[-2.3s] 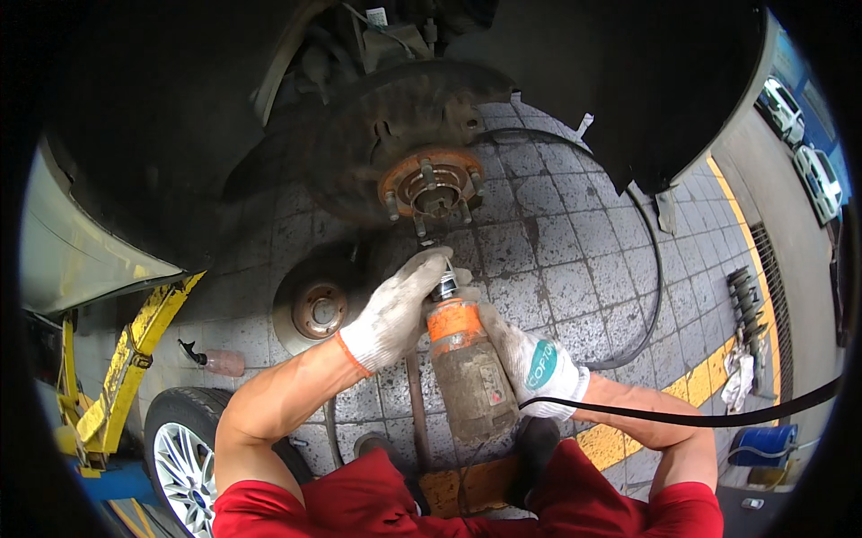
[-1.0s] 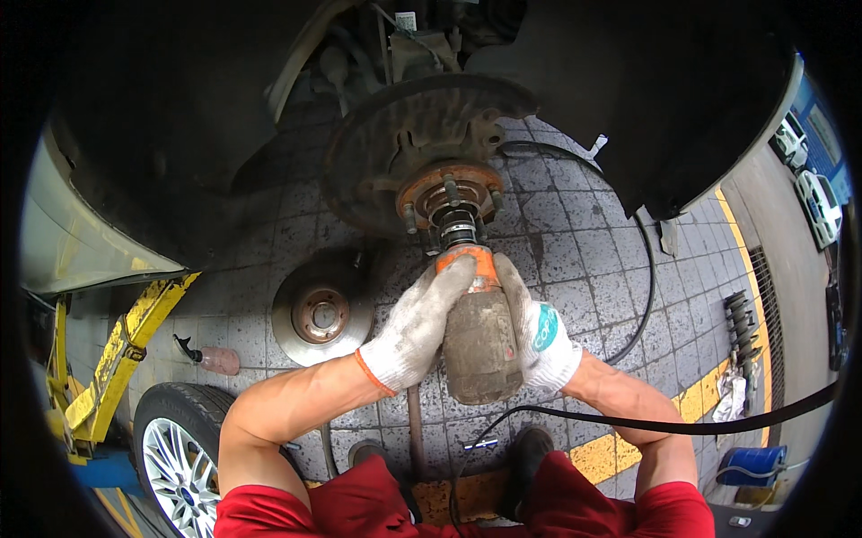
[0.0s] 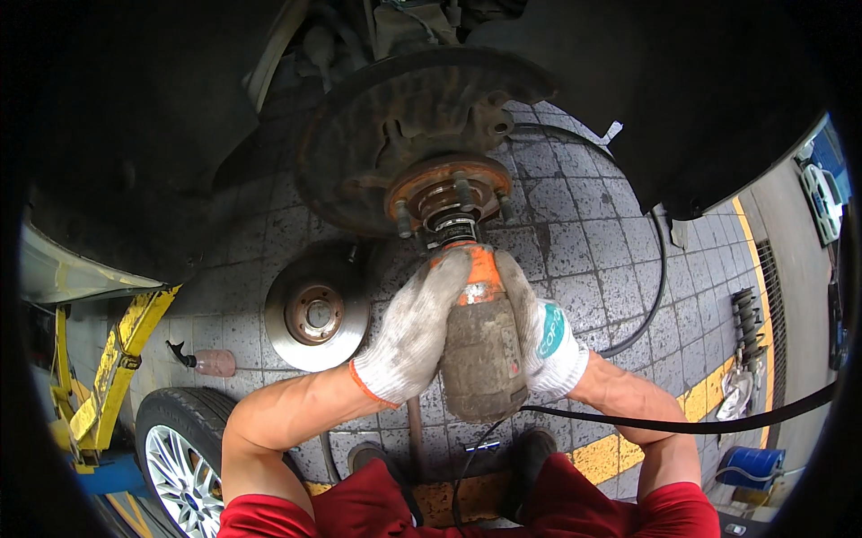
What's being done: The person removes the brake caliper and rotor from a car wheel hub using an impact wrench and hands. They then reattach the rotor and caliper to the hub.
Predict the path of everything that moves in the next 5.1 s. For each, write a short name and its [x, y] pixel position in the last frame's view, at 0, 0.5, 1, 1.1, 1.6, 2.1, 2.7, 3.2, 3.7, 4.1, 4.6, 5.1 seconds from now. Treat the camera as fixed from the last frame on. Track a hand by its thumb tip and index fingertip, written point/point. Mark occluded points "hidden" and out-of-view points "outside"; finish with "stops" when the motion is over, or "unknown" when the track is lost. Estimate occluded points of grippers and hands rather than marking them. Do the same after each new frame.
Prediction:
orange and gray impact wrench: [477, 325] [471, 325] [506, 329] [507, 334] [508, 349] [506, 351] [506, 358] [488, 353] stops
left hand: [451, 256]/[479, 263] [426, 250]/[471, 264] [410, 190]/[471, 192] [425, 197]/[468, 196] [423, 197]/[467, 200] [430, 210]/[464, 205] [414, 206]/[469, 211] [406, 229]/[486, 254] [408, 230]/[481, 227] [414, 232]/[482, 232] [418, 232]/[482, 228] [417, 233]/[487, 234]
right hand: [485, 341]/[498, 251] [480, 342]/[495, 256] [541, 273]/[485, 286] [538, 280]/[485, 289] [543, 290]/[488, 294] [505, 321]/[489, 305] [507, 321]/[492, 309] [498, 333]/[476, 319] [501, 330]/[479, 317] [504, 328]/[482, 319] [502, 333]/[482, 318] [496, 331]/[479, 313]

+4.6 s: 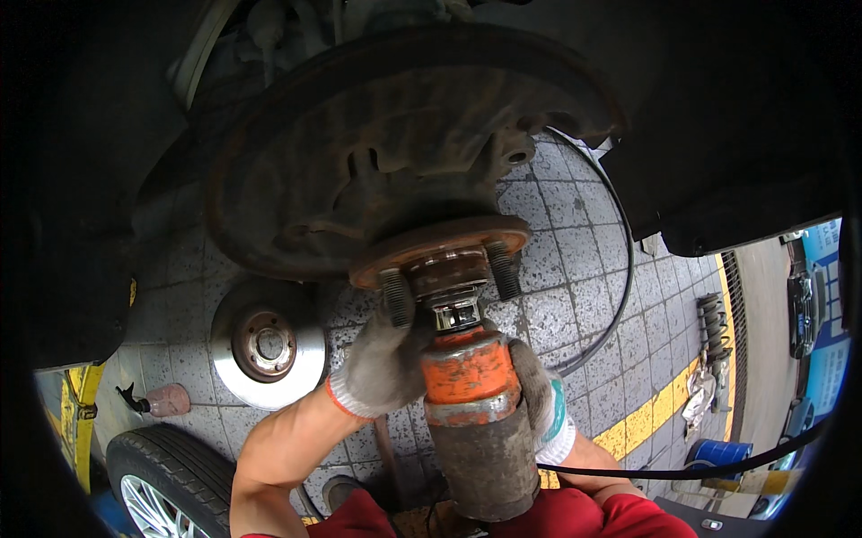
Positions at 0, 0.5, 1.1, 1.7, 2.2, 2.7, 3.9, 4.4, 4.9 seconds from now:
orange and gray impact wrench: [475, 413] [477, 413] [477, 414] [478, 415] [478, 417] [471, 416] [466, 419] [461, 388] [477, 423]
left hand: [393, 289]/[465, 264] [390, 285]/[470, 271] [387, 285]/[472, 271] [390, 291]/[472, 273] [388, 287]/[471, 271] [385, 286]/[466, 273] [388, 281]/[469, 276] [415, 284]/[484, 294] [424, 321]/[473, 325]
right hand: [486, 381]/[459, 357] [480, 380]/[456, 353] [485, 385]/[460, 352] [487, 384]/[456, 354] [482, 373]/[450, 357] [488, 378]/[450, 355] [479, 383]/[456, 355] [479, 362]/[457, 326] [491, 407]/[475, 354]

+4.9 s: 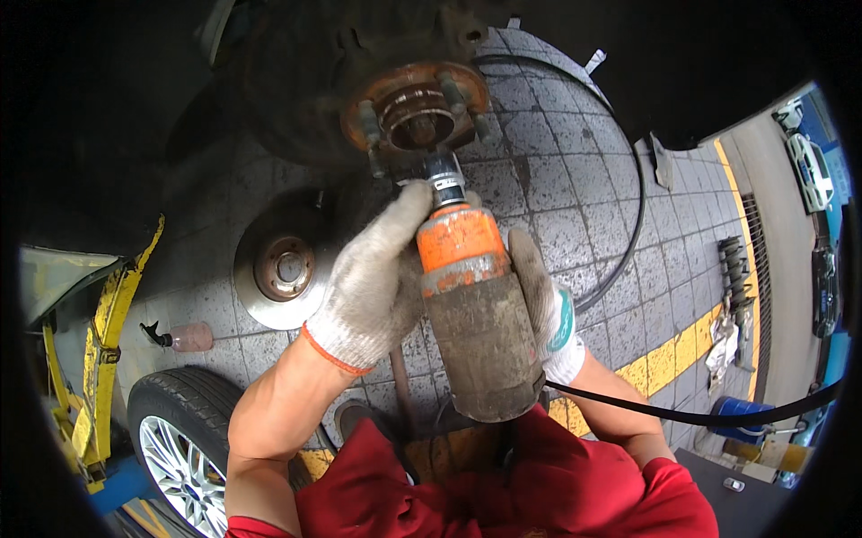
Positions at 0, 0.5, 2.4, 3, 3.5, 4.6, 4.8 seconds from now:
orange and gray impact wrench: [474, 303] [466, 267] [451, 248] [442, 230] [450, 245] [448, 271] [478, 303]
left hand: [412, 182]/[462, 195] [408, 142]/[434, 147] [408, 185]/[462, 153] [429, 187]/[467, 158] [421, 178]/[464, 154] [389, 182]/[452, 193] [429, 218]/[466, 224]
right hand: [489, 288]/[475, 243] [462, 281]/[491, 187] [472, 311]/[460, 277] [500, 278]/[453, 256] [494, 274]/[461, 265] [470, 285]/[458, 219] [489, 306]/[480, 250]

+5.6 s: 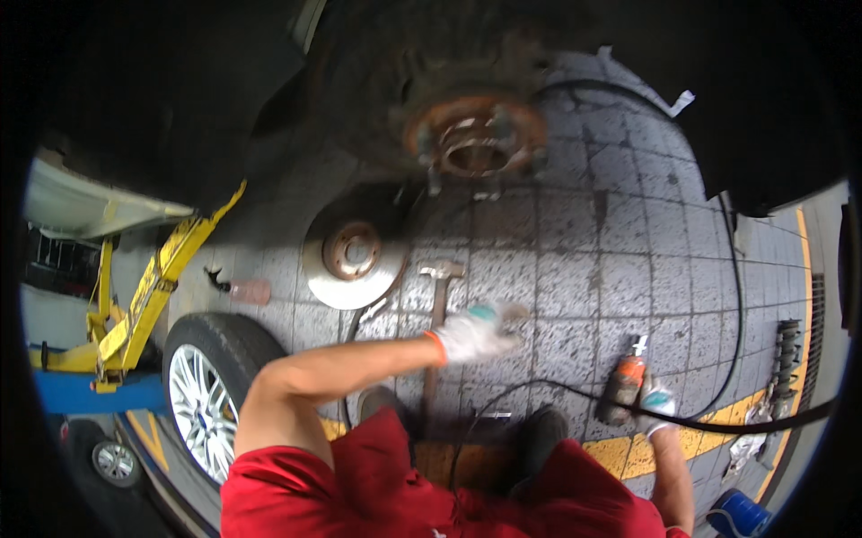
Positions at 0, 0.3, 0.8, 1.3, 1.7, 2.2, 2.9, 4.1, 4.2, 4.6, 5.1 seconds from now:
steel brake rotor: [354, 250] [354, 250] [355, 252] [342, 243] [386, 352] [410, 357] [432, 289] [467, 129] [467, 125] [467, 117] [483, 110]
left hand: [525, 339]/[526, 307] [374, 309]/[364, 264] [348, 311]/[354, 278] [336, 241]/[333, 235] [361, 361]/[359, 332] [400, 382]/[393, 341] [333, 328]/[363, 263] [331, 103]/[320, 91] [347, 103]/[312, 80] [368, 88]/[288, 48] [391, 81]/[317, 35]
right hand: [634, 408]/[649, 365] [667, 329]/[671, 297] [516, 311]/[519, 282] [506, 297]/[513, 259] [492, 275]/[482, 283] [523, 298]/[498, 318] [508, 249]/[484, 241] [617, 93]/[574, 87] [615, 89]/[578, 87] [618, 84]/[595, 72] [633, 66]/[580, 51]

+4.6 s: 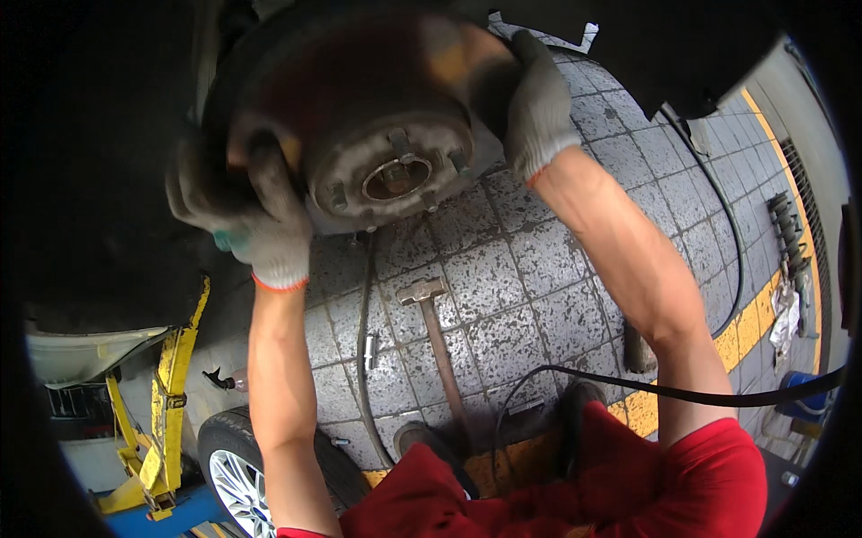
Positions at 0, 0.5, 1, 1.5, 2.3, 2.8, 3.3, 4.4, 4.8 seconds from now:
steel brake rotor: [381, 137] [395, 124] [469, 69] [519, 76] [403, 135] [406, 137] [372, 133] [331, 259] [327, 301]
left hand: [272, 150]/[189, 142] [295, 133]/[212, 118] [279, 252]/[212, 212] [338, 368]/[328, 351] [271, 168]/[271, 163] [288, 158]/[276, 147] [286, 172]/[259, 155] [232, 267]/[210, 256] [247, 291]/[226, 276]
right hand: [517, 45]/[491, 44] [523, 21]/[468, 29] [566, 24]/[524, 29] [568, 41]/[556, 42] [432, 49]/[434, 49] [443, 60]/[444, 60] [456, 130]/[422, 81] [436, 100]/[437, 116] [410, 108]/[393, 133]

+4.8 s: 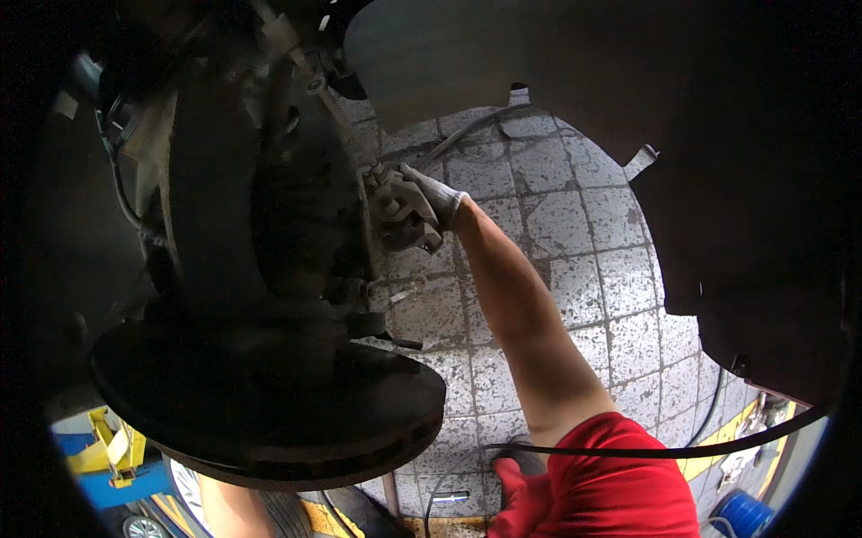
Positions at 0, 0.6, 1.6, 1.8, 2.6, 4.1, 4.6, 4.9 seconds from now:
steel brake rotor: [269, 410] [268, 372] stops
dark metal brake caliper: [403, 211] [464, 294] [552, 316] [558, 314] [584, 307] [542, 299] [581, 263] [515, 317]
left hand: [208, 348]/[190, 325] [365, 391]/[350, 361] [522, 421]/[522, 341] [521, 433]/[536, 354] [529, 443]/[552, 339] [475, 400]/[494, 326] [438, 440]/[446, 417] [278, 440]/[271, 434]
right hand: [401, 164]/[378, 189] [455, 265]/[430, 280] [543, 363]/[495, 352] [563, 324]/[508, 349] [587, 371]/[557, 362] [571, 303]/[560, 247] [548, 288]/[539, 246] [506, 323]/[498, 275]

